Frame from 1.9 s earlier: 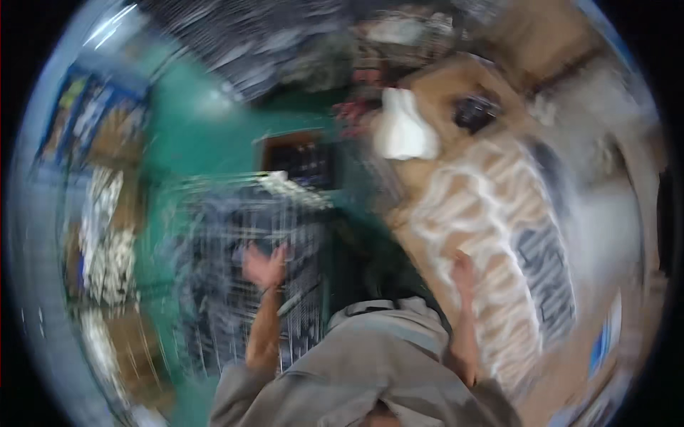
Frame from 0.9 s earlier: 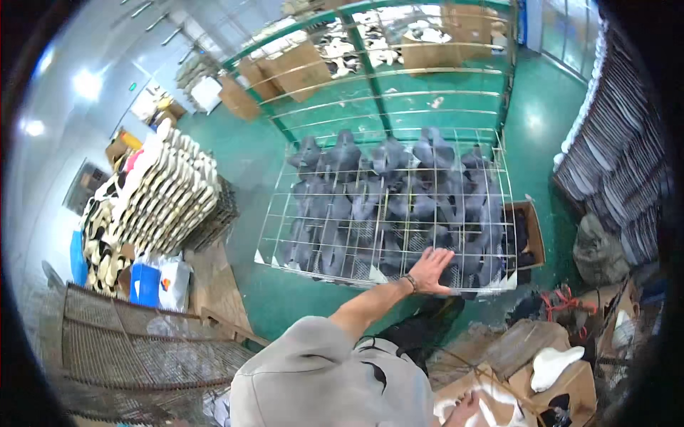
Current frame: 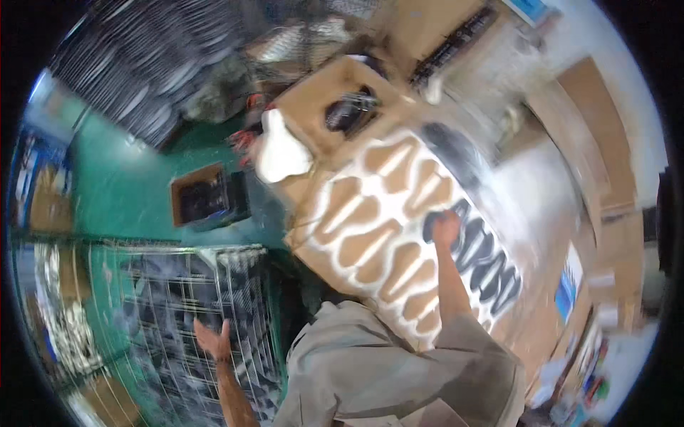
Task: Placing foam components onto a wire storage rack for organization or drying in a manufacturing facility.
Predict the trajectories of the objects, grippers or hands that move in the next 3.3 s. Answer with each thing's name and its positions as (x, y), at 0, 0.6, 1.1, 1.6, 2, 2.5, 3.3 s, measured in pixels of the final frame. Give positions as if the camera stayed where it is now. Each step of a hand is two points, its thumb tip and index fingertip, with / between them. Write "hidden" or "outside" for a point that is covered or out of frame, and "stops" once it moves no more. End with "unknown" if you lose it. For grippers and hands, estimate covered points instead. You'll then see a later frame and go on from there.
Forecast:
dark gray saddle-shaped foam piece: (441, 224) (449, 226) (447, 224) (443, 228) (391, 227) (144, 290) (118, 292)
left hand: (226, 322)/(194, 318) (223, 321)/(190, 315) (223, 322)/(190, 317) (225, 321)/(193, 316) (231, 322)/(197, 318) (217, 308)/(197, 300) (146, 306)/(152, 291)
right hand: (442, 218)/(445, 211) (468, 210)/(471, 208) (466, 210)/(469, 209) (456, 219)/(459, 219) (409, 233)/(408, 234) (211, 271)/(209, 266) (155, 234)/(156, 246)

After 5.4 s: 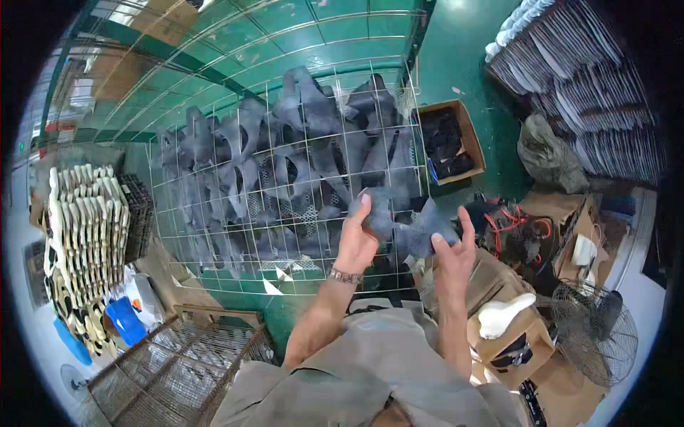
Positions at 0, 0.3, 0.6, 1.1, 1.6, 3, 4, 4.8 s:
dark gray saddle-shaped foam piece: (404, 226) (387, 224) (392, 223) (391, 219) (391, 180) (378, 90) (375, 96) (375, 96)
left hand: (362, 195)/(368, 188) (365, 201)/(345, 184) (361, 196)/(359, 188) (377, 211)/(357, 187) (365, 176)/(334, 147) (357, 109)/(341, 99) (356, 233)/(362, 221) (333, 320)/(334, 309)
right hand: (434, 237)/(453, 210) (425, 237)/(430, 225) (430, 234)/(433, 225) (432, 232)/(435, 223) (441, 183)/(443, 169) (417, 146)/(425, 129) (369, 351)/(367, 350) (381, 331)/(385, 327)

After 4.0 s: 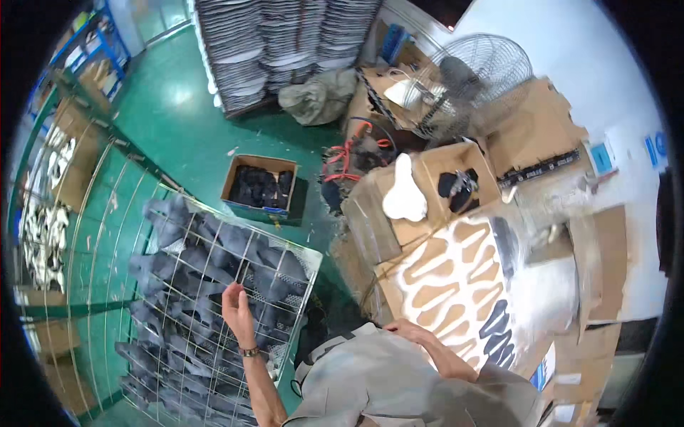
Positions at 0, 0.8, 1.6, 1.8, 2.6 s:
black smartphone: hidden hidden (404, 318) (407, 332) (365, 385)
left hand: (243, 292)/(237, 283) (312, 351)/(303, 345) (341, 346)/(331, 336) (344, 342)/(339, 330) (336, 371)/(335, 377)
right hand: (387, 335)/(387, 336) (387, 317)/(385, 312) (421, 313)/(417, 295) (418, 308)/(417, 314) (375, 378)/(360, 385)

